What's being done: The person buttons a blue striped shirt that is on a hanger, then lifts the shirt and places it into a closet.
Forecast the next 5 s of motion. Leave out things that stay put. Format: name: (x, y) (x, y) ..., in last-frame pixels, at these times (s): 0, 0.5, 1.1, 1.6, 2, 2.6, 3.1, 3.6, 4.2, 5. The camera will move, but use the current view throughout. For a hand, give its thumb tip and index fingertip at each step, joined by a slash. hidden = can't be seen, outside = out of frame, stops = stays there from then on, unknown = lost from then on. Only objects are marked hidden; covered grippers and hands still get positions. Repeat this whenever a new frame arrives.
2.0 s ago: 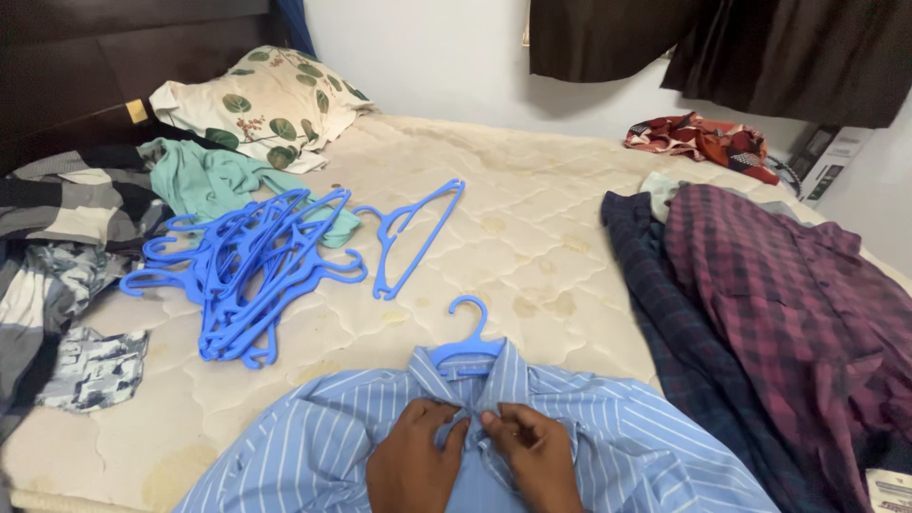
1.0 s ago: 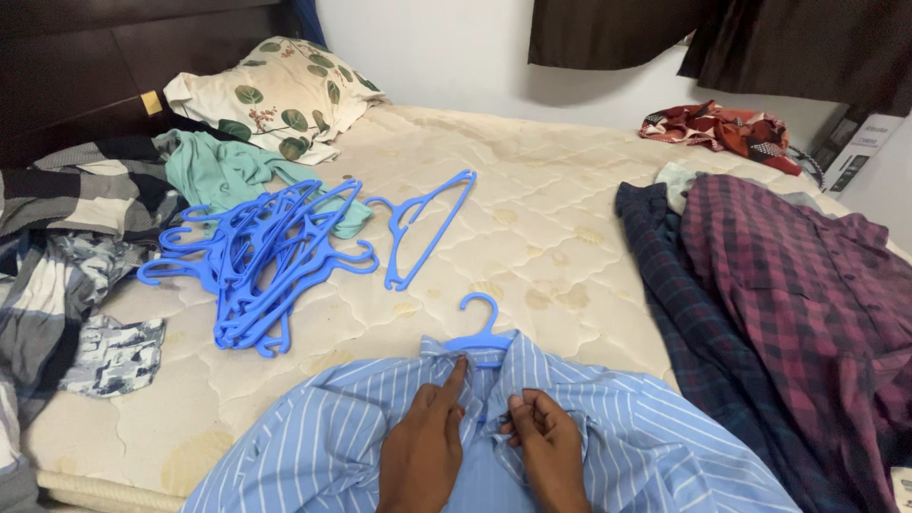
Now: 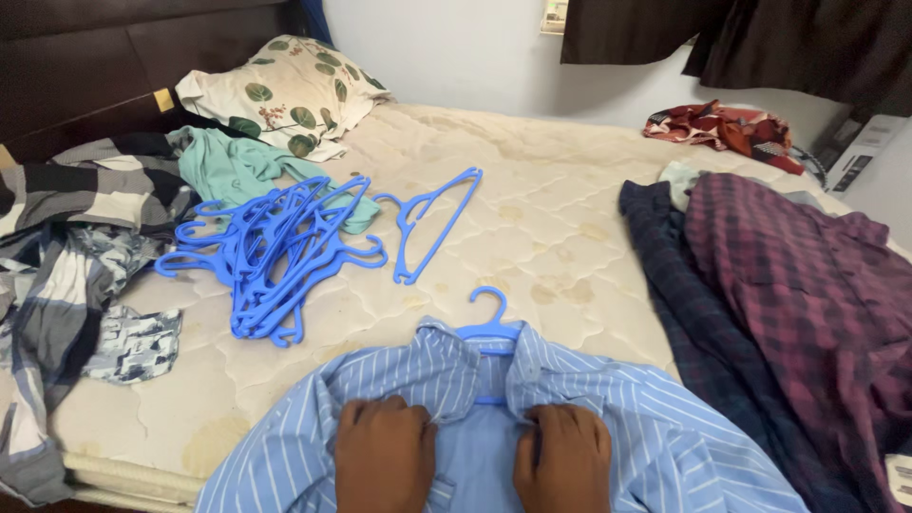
left hand: (435, 428)/(426, 422) (450, 456)/(439, 446) (474, 434)/(472, 431) (470, 439)/(477, 442) (473, 443)/(473, 442) (473, 439)/(472, 440) (485, 443)/(476, 442) (474, 429)/(472, 450) (472, 426)/(470, 435) (468, 427)/(474, 435)
right hand: (528, 431)/(532, 410) (502, 439)/(506, 446) (503, 442)/(518, 452) (491, 450)/(497, 419) (499, 446)/(507, 415) (503, 440)/(502, 413) (489, 445)/(497, 417) (489, 445)/(497, 423) (487, 437)/(492, 436) (481, 427)/(485, 450)

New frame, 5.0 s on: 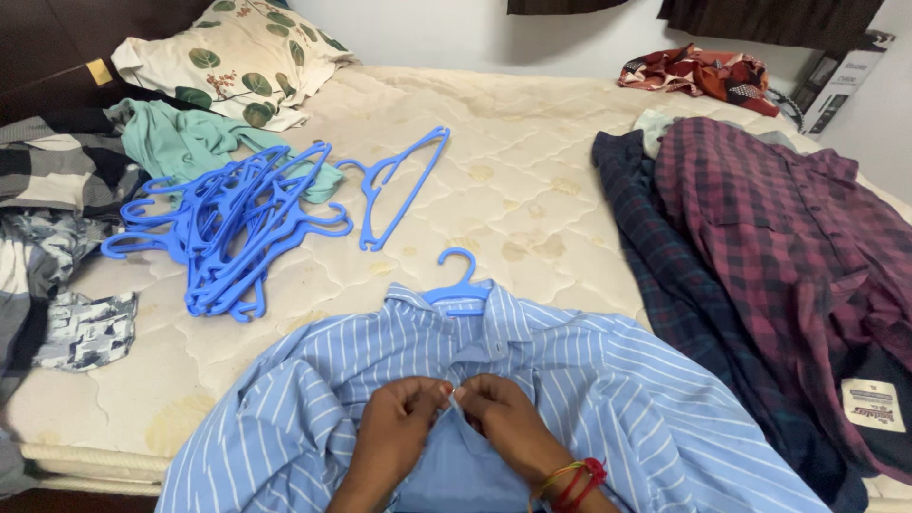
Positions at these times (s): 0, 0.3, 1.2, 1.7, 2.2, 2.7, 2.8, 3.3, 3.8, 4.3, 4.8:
blue striped shirt on a hanger: (460, 416) (459, 417) (460, 411) (457, 406) (461, 406) (458, 430) (463, 435) (463, 453) (449, 456) (448, 452) (460, 452)
left hand: (443, 391)/(451, 398) (447, 392)/(445, 388) (441, 352)/(443, 351) (449, 348)/(434, 342) (428, 345)/(425, 343) (402, 411)/(396, 408) (392, 449)/(390, 443) (410, 488)/(404, 473) (417, 465)/(405, 466) (445, 449)/(440, 439) (448, 440)/(454, 433)
right hand: (458, 390)/(462, 412) (460, 386)/(466, 406) (498, 356)/(505, 356) (479, 377)/(454, 328) (509, 399)/(515, 367) (500, 478)/(493, 433) (494, 497)/(483, 455) (490, 465)/(487, 463) (449, 473)/(452, 463) (476, 436)/(470, 431) (464, 451)/(464, 428)

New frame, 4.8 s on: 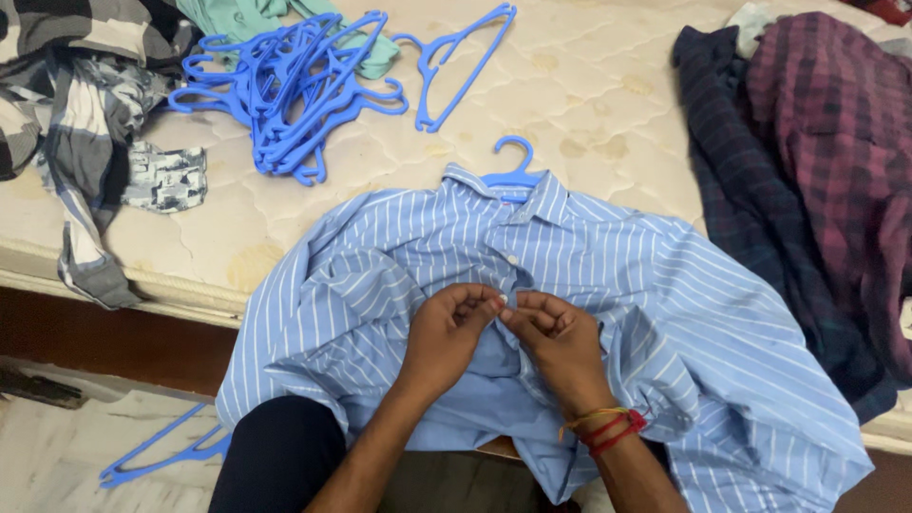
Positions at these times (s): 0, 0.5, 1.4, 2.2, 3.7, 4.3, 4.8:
left hand: (496, 303)/(501, 299) (489, 299)/(496, 297) (502, 306)/(499, 304) (487, 297)/(496, 296) (499, 327)/(491, 303) (466, 290)/(466, 282) (466, 305)/(480, 301)
right hand: (508, 317)/(508, 299) (526, 301)/(511, 292) (509, 310)/(510, 299) (508, 318)/(506, 303) (566, 244)/(562, 244) (498, 317)/(508, 293) (487, 328)/(495, 320)

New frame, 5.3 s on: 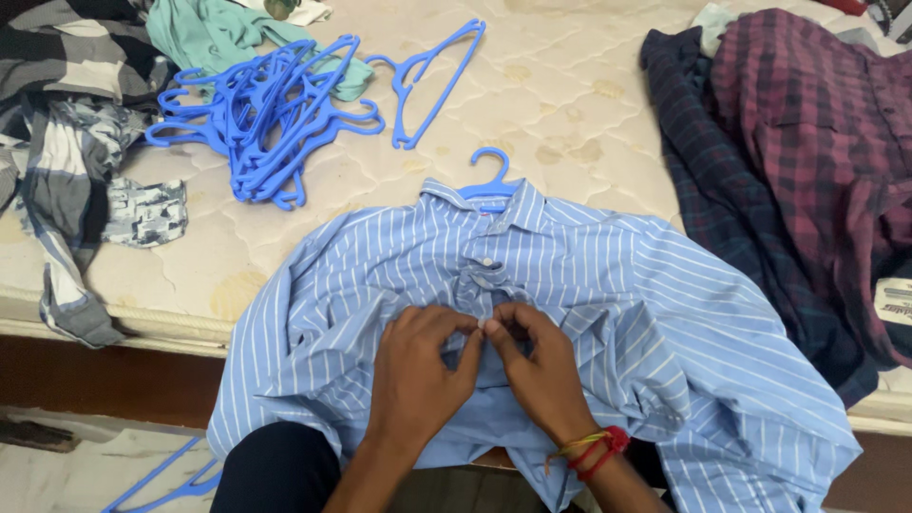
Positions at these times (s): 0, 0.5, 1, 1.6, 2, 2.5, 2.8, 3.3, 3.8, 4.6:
left hand: (477, 333)/(471, 328) (480, 325)/(470, 323) (484, 328)/(483, 321) (481, 324)/(483, 324) (483, 324)/(483, 321) (484, 325)/(482, 323) (480, 315)/(479, 322) (483, 326)/(481, 323) (488, 333)/(466, 311) (448, 328)/(456, 318)
right hand: (490, 326)/(492, 322) (499, 333)/(529, 322) (527, 336)/(524, 324) (508, 339)/(503, 324) (503, 329)/(499, 324) (492, 331)/(494, 325) (491, 328)/(492, 327) (502, 328)/(495, 331) (521, 313)/(512, 315) (501, 310)/(512, 261)

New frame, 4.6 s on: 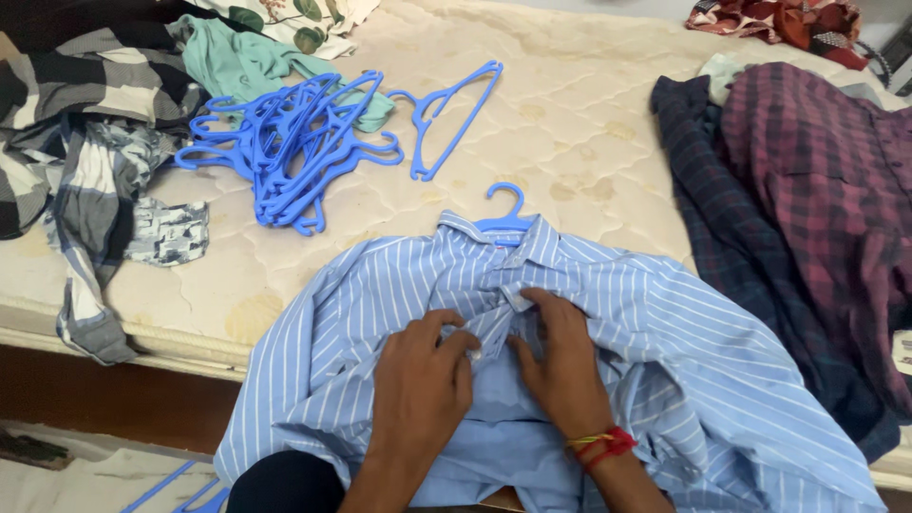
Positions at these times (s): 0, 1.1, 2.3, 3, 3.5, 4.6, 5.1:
left hand: (463, 355)/(471, 346) (481, 351)/(465, 347) (485, 349)/(486, 350) (489, 355)/(487, 349) (481, 345)/(480, 352) (461, 339)/(458, 322) (434, 314)/(440, 309)
right hand: (514, 339)/(527, 292) (528, 351)/(520, 352) (516, 353)/(504, 349) (498, 359)/(499, 348) (494, 358)/(494, 355) (526, 327)/(524, 324) (489, 342)/(504, 353)

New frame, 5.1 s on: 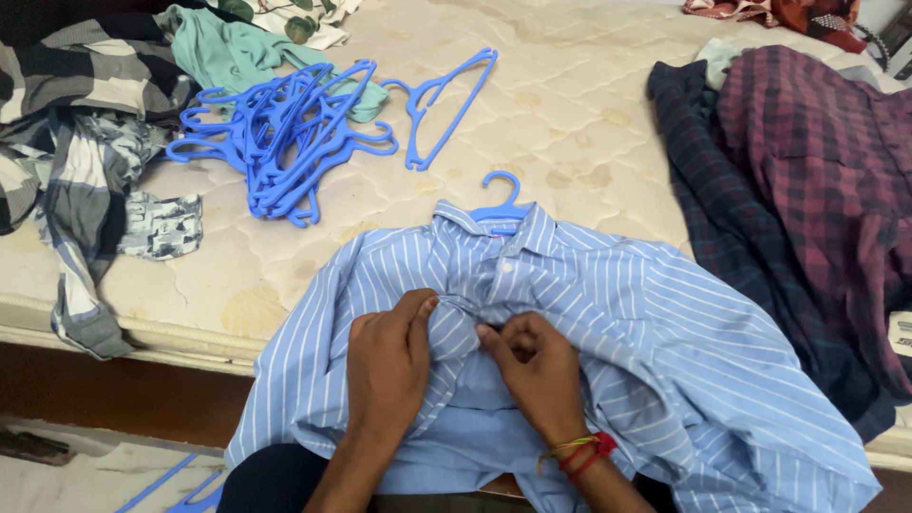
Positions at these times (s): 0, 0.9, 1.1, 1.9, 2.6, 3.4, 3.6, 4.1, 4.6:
left hand: (428, 304)/(434, 299) (423, 296)/(422, 278) (466, 330)/(454, 319) (488, 367)/(483, 353) (493, 365)/(491, 366) (503, 354)/(504, 352) (501, 352)/(505, 353) (498, 350)/(500, 350) (505, 354)/(506, 353)
right hand: (484, 332)/(499, 342) (515, 321)/(508, 323) (514, 330)/(517, 326) (528, 371)/(536, 356) (551, 396)/(527, 352) (518, 356)/(518, 354) (519, 354)/(518, 351) (523, 351)/(512, 350) (514, 357)/(517, 347)

